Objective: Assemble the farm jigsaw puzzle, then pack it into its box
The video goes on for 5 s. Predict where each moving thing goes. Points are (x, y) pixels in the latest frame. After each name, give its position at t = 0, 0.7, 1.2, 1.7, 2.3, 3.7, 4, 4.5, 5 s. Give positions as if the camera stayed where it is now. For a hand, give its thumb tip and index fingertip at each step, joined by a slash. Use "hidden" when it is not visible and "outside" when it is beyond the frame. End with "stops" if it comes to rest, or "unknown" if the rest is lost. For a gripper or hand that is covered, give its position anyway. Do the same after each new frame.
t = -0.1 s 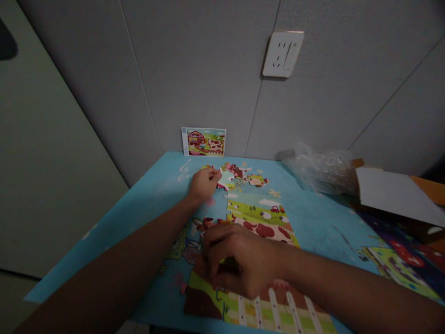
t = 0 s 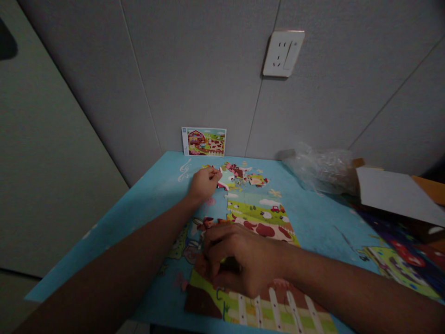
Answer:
brown and green edge puzzle piece: (204, 297) (204, 299) hidden hidden (234, 263) stops
sky puzzle piece with roof edge: (225, 180) (224, 180) (224, 180) (219, 171) (237, 176) (252, 175) (242, 179) (242, 181) (239, 189)
red barn roof puzzle piece: hidden hidden hidden hidden (230, 170) (219, 169) (223, 173) hidden hidden
left hand: (220, 174)/(221, 177) (220, 174)/(221, 176) (220, 174)/(220, 176) (215, 167)/(214, 169) (233, 177)/(229, 174) (218, 171)/(216, 168) (229, 176)/(224, 169) (235, 193)/(237, 173) (234, 188)/(236, 176)
right hand: (219, 280)/(218, 286) (222, 282)/(223, 288) (203, 332)/(201, 313) (216, 318)/(216, 301) (243, 181)/(249, 188) (257, 172)/(257, 171) (251, 175)/(249, 176) (249, 179)/(247, 177) (245, 183)/(247, 185)

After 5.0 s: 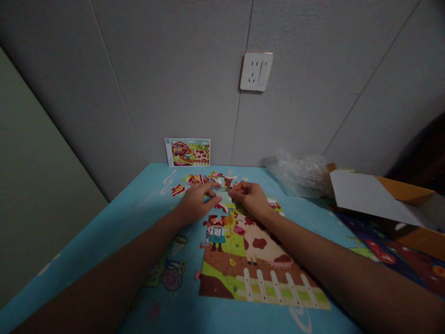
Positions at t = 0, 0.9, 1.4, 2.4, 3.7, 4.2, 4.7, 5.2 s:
left hand: (218, 199)/(220, 187) (213, 195)/(213, 185) (214, 200)/(214, 186) (213, 200)/(217, 197) (226, 212)/(231, 200) stops
right hand: (229, 193)/(232, 195) (231, 196)/(228, 187) (226, 201)/(225, 188) (236, 200)/(225, 198) unknown

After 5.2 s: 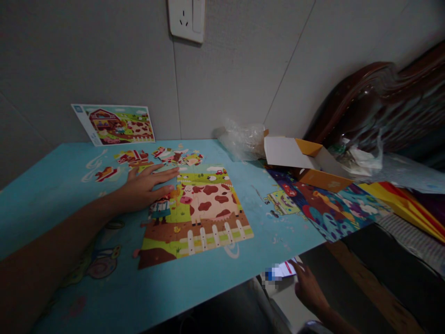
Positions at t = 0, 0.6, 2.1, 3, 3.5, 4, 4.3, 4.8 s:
sky puzzle piece with roof edge: hidden hidden (174, 174) (166, 171) (156, 170) stops
left hand: (172, 186)/(179, 173) (173, 186)/(180, 173) (164, 179)/(171, 173) (158, 179)/(166, 166) (135, 171)/(136, 163) (136, 170)/(137, 162) (151, 172)/(154, 171) (166, 184)/(170, 177)
right hand: (303, 285)/(290, 262) (353, 280)/(347, 279) (181, 191)/(178, 178) (194, 190)/(193, 184) (197, 181)/(198, 182) (191, 178)/(190, 175) (192, 174)/(191, 172) (191, 171)/(190, 161)

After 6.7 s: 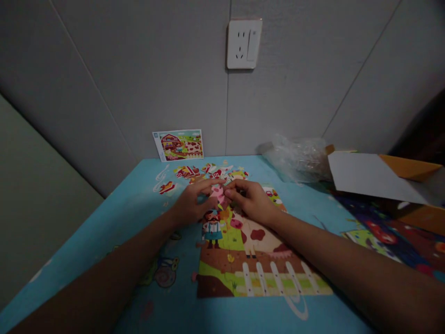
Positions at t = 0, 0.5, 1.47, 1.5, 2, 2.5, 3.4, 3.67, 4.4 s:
brown puzzle piece with pink pig: (218, 195) (223, 202) (209, 210) (209, 209) (219, 197) (219, 209) (223, 195) hidden hidden
left hand: (217, 197)/(223, 187) (218, 205)/(212, 195) (215, 194)/(216, 191) (214, 192)/(215, 189) (210, 203)/(219, 207) (178, 173)/(181, 169) (215, 190)/(216, 179) (183, 175)/(187, 170) (199, 186)/(197, 175)
right hand: (225, 192)/(224, 198) (225, 188)/(235, 203) (211, 210)/(225, 223) (210, 212)/(225, 224) (226, 190)/(231, 206) (226, 201)/(234, 211) (229, 186)/(234, 194) (237, 180)/(232, 174) (246, 183)/(245, 175)

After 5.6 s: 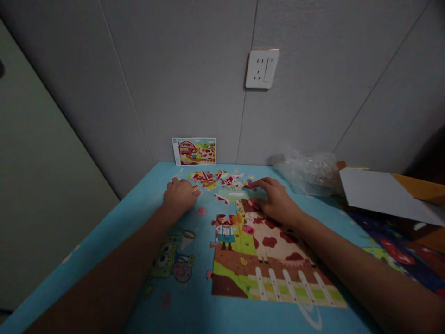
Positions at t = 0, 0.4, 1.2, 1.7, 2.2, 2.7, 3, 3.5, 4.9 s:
left hand: (198, 192)/(187, 190) (230, 200)/(229, 198) (199, 178)/(193, 180) (226, 182)/(226, 179) (249, 216)/(245, 201) (226, 178)/(214, 173) (217, 170)/(207, 168) (221, 176)/(221, 170) (230, 219)/(227, 216)
right hand: (254, 199)/(249, 189) (241, 202)/(238, 200) (263, 208)/(256, 195) (252, 209)/(250, 191) (267, 195)/(261, 188) (246, 211)/(243, 199) (246, 210)/(243, 198) (246, 210)/(243, 198) (230, 222)/(242, 236)

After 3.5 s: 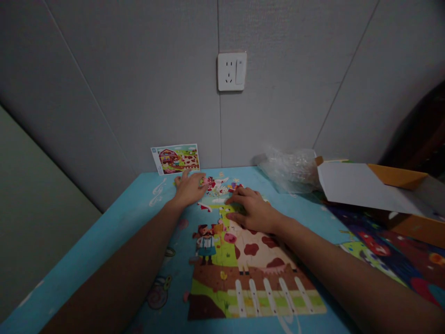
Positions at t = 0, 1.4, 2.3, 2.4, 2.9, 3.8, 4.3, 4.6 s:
green puzzle piece with pink pig: hidden (201, 245) (206, 226) (205, 231) (206, 228) hidden hidden hidden
left hand: (204, 182)/(204, 175) (206, 231)/(203, 227) (204, 230)/(206, 238) (203, 223)/(202, 237) (207, 238)/(205, 235) (177, 302)/(171, 289) (178, 292)/(169, 271) (176, 296)/(166, 274)
right hand: (228, 216)/(226, 204) (206, 233)/(220, 247) (209, 222)/(223, 232) (210, 223)/(223, 235) (213, 226)/(227, 242) (208, 241)/(227, 249) (207, 244)/(224, 252) (208, 275)/(205, 274)

